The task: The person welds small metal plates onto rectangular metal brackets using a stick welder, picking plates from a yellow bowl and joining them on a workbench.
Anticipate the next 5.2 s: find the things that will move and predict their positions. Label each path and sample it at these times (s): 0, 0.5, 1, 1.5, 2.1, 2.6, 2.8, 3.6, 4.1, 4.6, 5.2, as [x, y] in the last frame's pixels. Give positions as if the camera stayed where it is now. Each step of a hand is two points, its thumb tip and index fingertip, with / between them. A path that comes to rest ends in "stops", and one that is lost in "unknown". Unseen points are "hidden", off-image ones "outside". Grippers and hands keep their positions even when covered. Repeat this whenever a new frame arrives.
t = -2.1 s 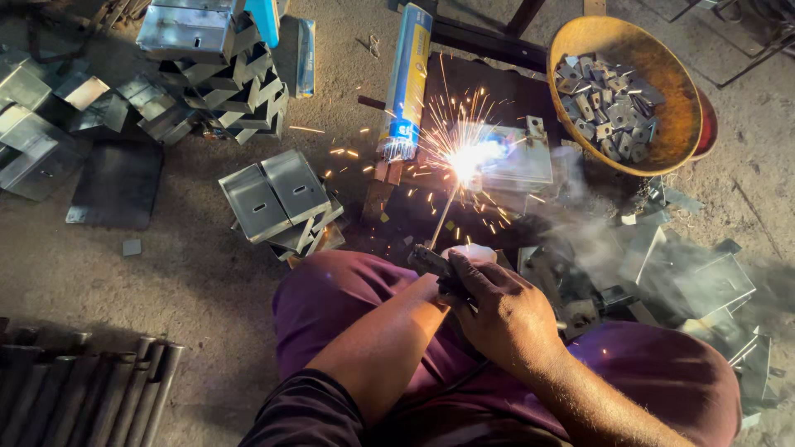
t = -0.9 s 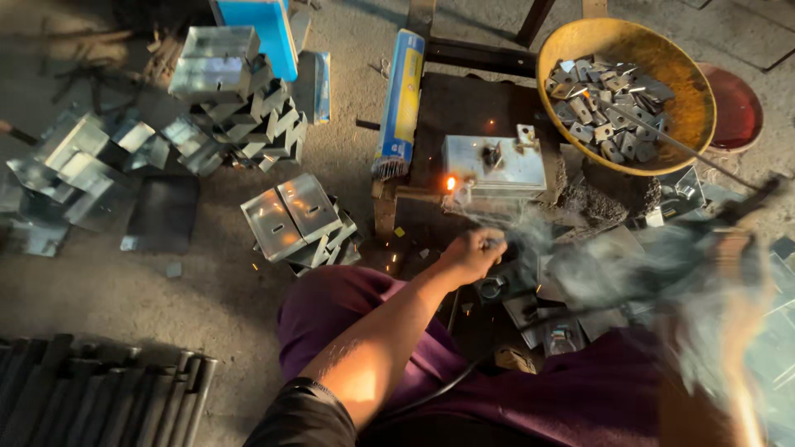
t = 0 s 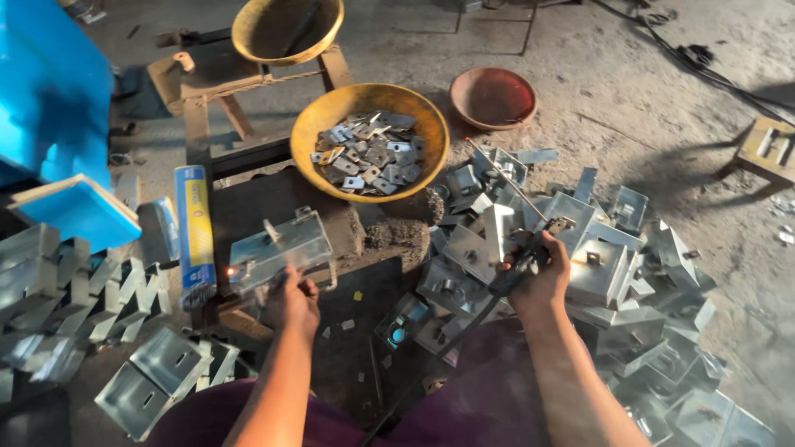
black electrode holder with welding rod: [528, 257] [554, 279] [574, 286] [582, 292] [581, 289] [577, 288] [579, 286] [573, 281] [565, 275] [573, 282] [539, 267]
rectangular metal lock box: [281, 253] [300, 266] [448, 227] [421, 20] hidden hidden hidden hidden hidden hidden hidden
rectangular metal lock box: hidden hidden hidden hidden hidden hidden hidden [442, 329] [452, 319] [431, 266] [289, 234]
left hand: [290, 265]/[292, 266] [295, 267]/[296, 273] [436, 212]/[429, 222] [465, 161]/[468, 162] [437, 338]/[441, 326] [449, 329]/[452, 321] [449, 335]/[452, 326] [416, 337]/[416, 324] [432, 323]/[433, 312] [395, 300]/[392, 275] [272, 275]/[268, 265]
right hand: [549, 235]/[529, 239] [583, 254]/[561, 251] [605, 267]/[579, 262] [620, 278]/[592, 268] [611, 272]/[585, 264] [604, 271]/[582, 267] [604, 269]/[582, 265] [590, 263]/[571, 261] [573, 258]/[563, 254] [596, 261]/[577, 258] [553, 244]/[540, 244]

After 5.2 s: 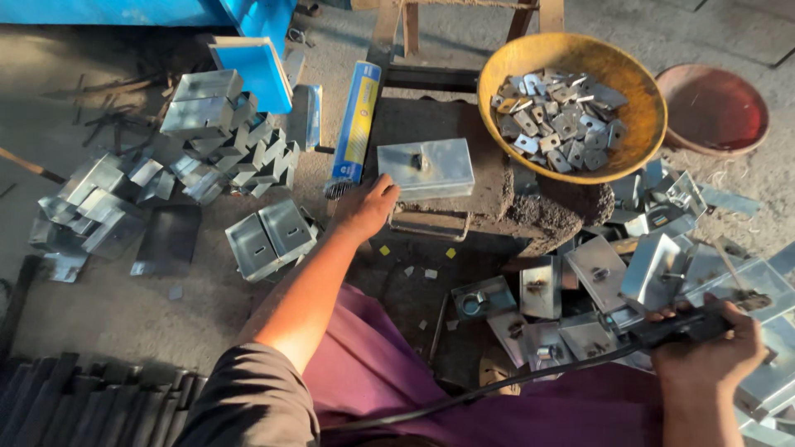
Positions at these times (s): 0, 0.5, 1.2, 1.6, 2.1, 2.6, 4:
black electrode holder with welding rod: [693, 323] [580, 237] [628, 224] [632, 227] [630, 225] [629, 230] [496, 247]
small metal plate with hole: hidden hidden hidden hidden hidden [495, 136] [400, 196]
left hand: [391, 201]/[392, 191] [410, 203]/[405, 182] [532, 150]/[533, 142] [506, 107]/[505, 106] [509, 139]/[512, 132] [482, 127]/[484, 131] [396, 203]/[398, 214]
right hand: [731, 308]/[709, 299] [607, 206]/[600, 205] [653, 204]/[643, 201] [658, 210]/[647, 209] [656, 205]/[646, 204] [650, 207]/[641, 206] [464, 264]/[495, 223]

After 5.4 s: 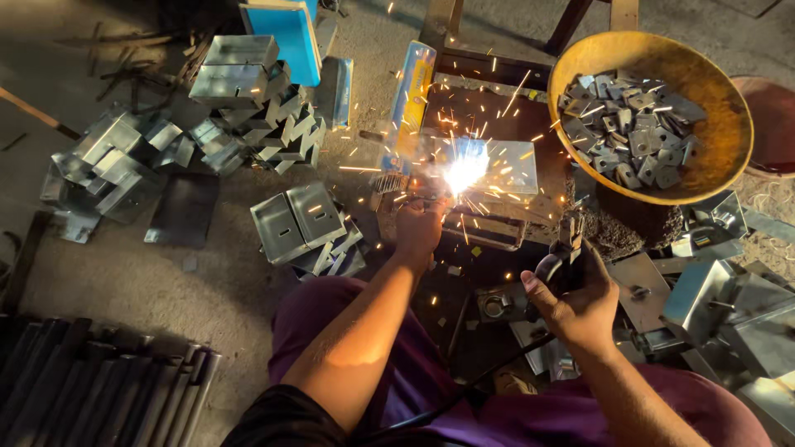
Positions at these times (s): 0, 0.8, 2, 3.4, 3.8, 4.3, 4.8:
black electrode holder with welding rod: [562, 261] [568, 252] [446, 293] [390, 270] [382, 269] [383, 265] [453, 257]
left hand: [442, 198]/[442, 210] [441, 202]/[441, 213] [473, 221]/[474, 229] [498, 252]/[499, 259] [497, 246]/[499, 252] [494, 253]/[496, 260] [517, 295]/[510, 294]
right hand: [528, 275]/[549, 256] [535, 268]/[560, 234] [442, 329]/[455, 274] [393, 301]/[391, 252] [386, 300]/[389, 252] [387, 295]/[389, 244] [458, 290]/[448, 259]

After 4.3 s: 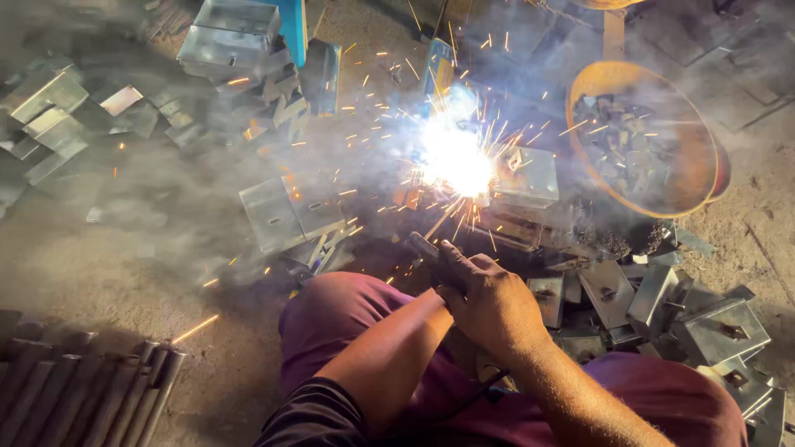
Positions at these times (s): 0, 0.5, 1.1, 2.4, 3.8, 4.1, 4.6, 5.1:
black electrode holder with welding rod: [437, 258] [513, 255] [710, 267] [687, 270] [640, 243] [663, 249] [608, 271] [586, 267]
rectangular metal lock box: [514, 175] [514, 175] [511, 180] [516, 180] [525, 189] stops
small metal plate with hole: hidden hidden [461, 198] [505, 138] hidden [547, 159] stops
small metal plate with hole: hidden hidden hidden hidden [548, 269] [527, 220] [509, 206] hidden
left hand: [511, 256]/[508, 263] [529, 296]/[519, 296] [558, 228]/[565, 178] [494, 222]/[473, 161] [482, 258]/[480, 259] [467, 218]/[465, 220] [463, 213]/[460, 226] [459, 217]/[451, 220]
right hand: [441, 288]/[443, 239] [516, 286]/[510, 256] [755, 261]/[722, 250] [715, 260]/[690, 254] [619, 237]/[638, 223] [637, 253]/[669, 229] [581, 298]/[602, 253] [555, 287]/[580, 260]

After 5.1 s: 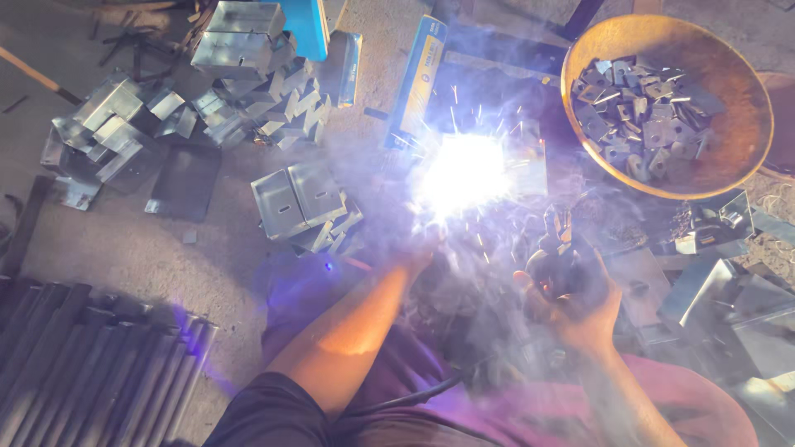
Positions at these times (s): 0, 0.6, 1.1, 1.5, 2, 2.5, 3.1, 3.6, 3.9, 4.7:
black electrode holder with welding rod: [559, 255] [558, 251] [559, 252] [564, 248] [578, 246] [445, 289] [406, 272] [391, 276] stops
left hand: [443, 201]/[437, 204] [440, 188]/[437, 191] [447, 190]/[445, 194] [444, 199]/[442, 199] [449, 196]/[445, 198] [505, 261]/[499, 258] [511, 273]/[508, 268] [508, 270]/[506, 263] stops
right hand: [523, 277]/[553, 246] [527, 275]/[554, 236] [529, 269]/[557, 233] [539, 266]/[561, 234] [549, 268]/[588, 228] [447, 325]/[453, 291] [407, 298]/[406, 262] [396, 299]/[393, 270] [393, 302]/[388, 271] [398, 298]/[396, 261]

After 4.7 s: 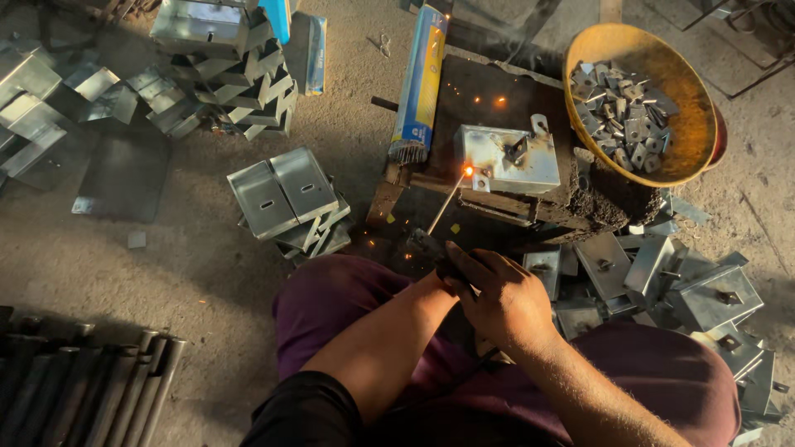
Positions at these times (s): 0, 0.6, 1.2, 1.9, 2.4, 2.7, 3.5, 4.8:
black electrode holder with welding rod: [443, 260] [445, 256] [450, 259] [720, 257] [769, 304] [788, 343] [771, 363] [794, 384]
rectangular metal lock box: [509, 159] [509, 159] [509, 159] [504, 166] [501, 152] [568, 255] outside hidden
left hand: [508, 255]/[505, 244] [506, 255]/[504, 241] [503, 251]/[501, 236] [497, 198]/[493, 200] [486, 155]/[484, 167] [545, 240]/[535, 246] outside [644, 322]/[642, 309]
right hand: [450, 280]/[450, 244] [449, 274]/[448, 245] [454, 279]/[451, 250] [736, 257]/[736, 241] outside/[785, 293] outside outside/[791, 348] outside

